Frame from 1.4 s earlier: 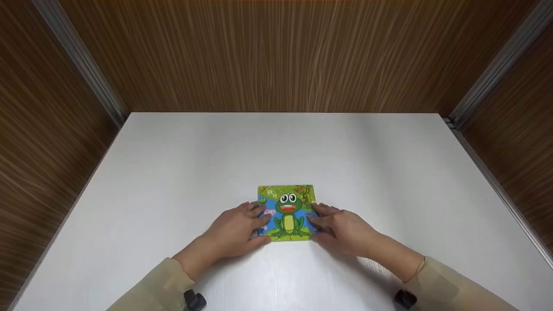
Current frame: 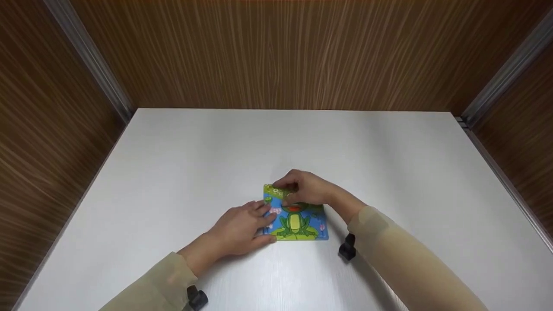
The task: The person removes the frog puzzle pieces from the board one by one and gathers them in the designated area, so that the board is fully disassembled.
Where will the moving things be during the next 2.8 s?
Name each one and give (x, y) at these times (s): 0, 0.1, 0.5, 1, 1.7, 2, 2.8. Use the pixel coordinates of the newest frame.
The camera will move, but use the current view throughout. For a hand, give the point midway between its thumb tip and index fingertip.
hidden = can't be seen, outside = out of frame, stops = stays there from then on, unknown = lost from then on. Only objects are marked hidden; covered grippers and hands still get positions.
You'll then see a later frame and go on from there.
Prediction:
green and blue corner puzzle piece: (275, 195) (275, 195) (275, 195) (276, 194) (276, 194) (277, 194) (285, 177)
right hand: (282, 192) (282, 193) (281, 195) (280, 194) (281, 194) (282, 194) (294, 174)

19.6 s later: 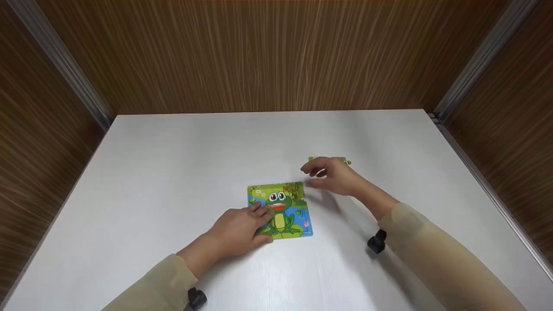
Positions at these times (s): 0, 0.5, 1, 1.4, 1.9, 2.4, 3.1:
right hand: (310, 175) (295, 190) (292, 199) stops

